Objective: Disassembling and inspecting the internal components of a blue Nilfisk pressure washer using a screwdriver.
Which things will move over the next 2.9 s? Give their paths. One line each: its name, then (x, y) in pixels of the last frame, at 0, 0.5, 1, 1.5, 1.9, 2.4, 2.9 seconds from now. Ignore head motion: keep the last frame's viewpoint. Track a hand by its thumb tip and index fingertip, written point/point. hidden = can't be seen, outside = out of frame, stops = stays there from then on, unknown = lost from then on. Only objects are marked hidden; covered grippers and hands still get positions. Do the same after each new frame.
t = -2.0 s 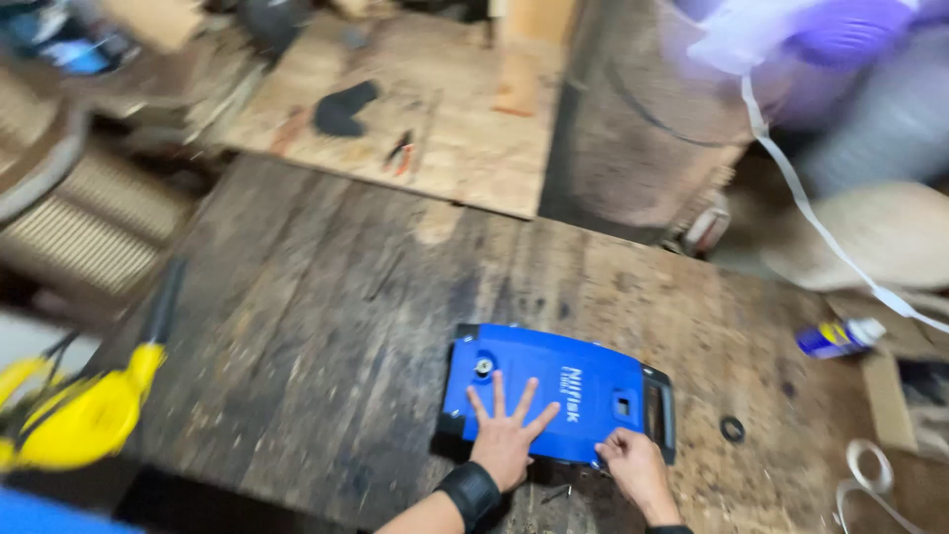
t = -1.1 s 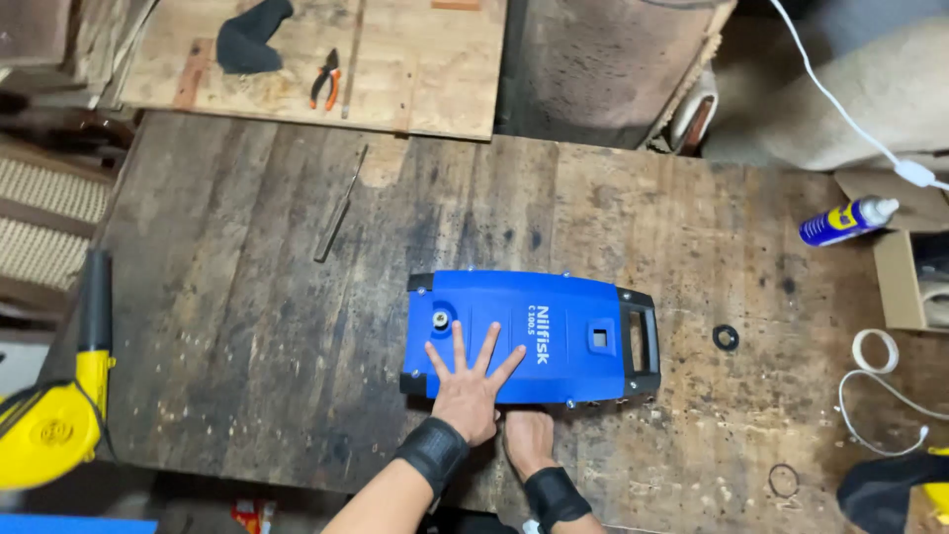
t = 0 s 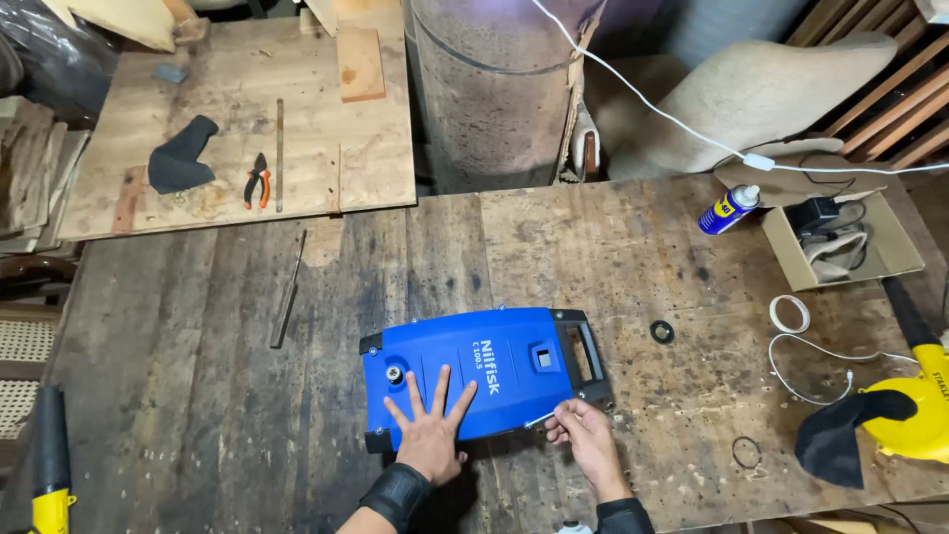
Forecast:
right hand: (561, 406)/(555, 414) (562, 403)/(555, 412) (566, 408)/(561, 411) (568, 409)/(564, 414) (553, 393)/(551, 399) (547, 389)/(550, 395) (534, 387)/(539, 392)

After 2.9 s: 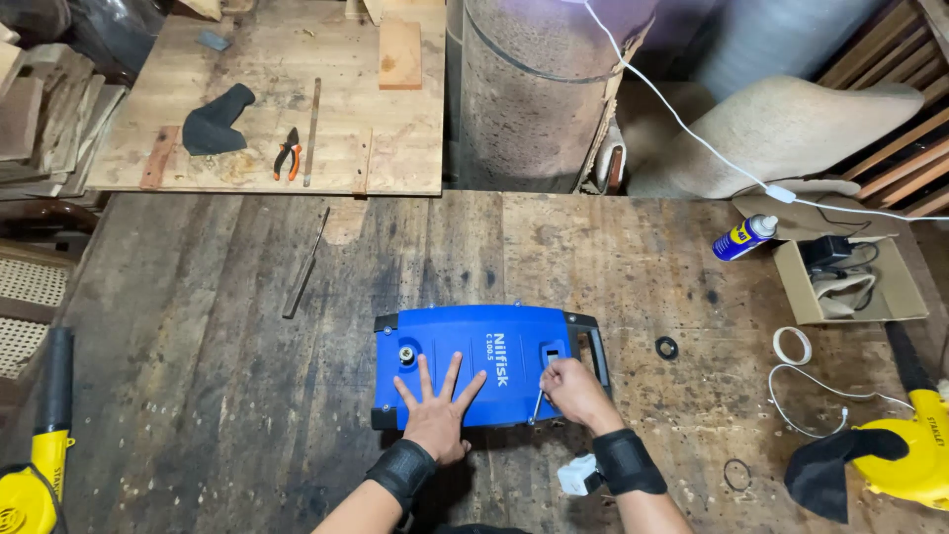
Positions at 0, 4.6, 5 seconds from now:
blue Nilfisk pressure washer: (485, 366) (507, 348) (492, 366)
left hand: (466, 451)/(482, 372) (507, 407)/(511, 370) (477, 450)/(491, 373)
right hand: (541, 384)/(545, 390) (529, 387)/(527, 381) (559, 403)/(559, 402)

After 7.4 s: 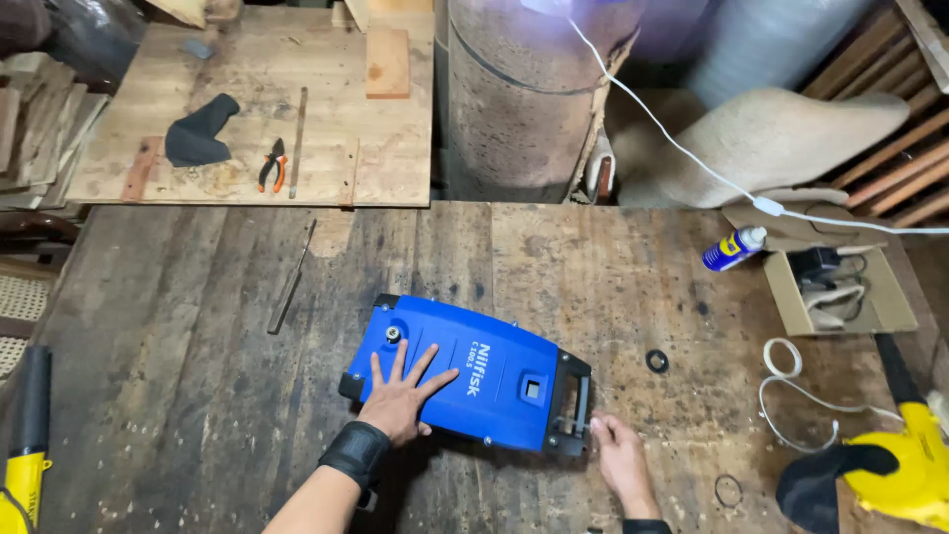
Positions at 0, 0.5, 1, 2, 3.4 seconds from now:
blue Nilfisk pressure washer: (466, 372) (465, 369) (434, 345) stops
silver L-shaped hex key: (574, 423) (547, 427) (520, 413) (522, 411) (490, 424)
left hand: (428, 435)/(456, 369) (417, 396)/(450, 354) (459, 426)/(452, 362) (472, 404)/(459, 345) (455, 412)/(453, 354)
right hand: (593, 421)/(589, 421) (561, 420)/(561, 428) (538, 407)/(537, 413) (541, 398)/(546, 402) (471, 452)/(471, 445)

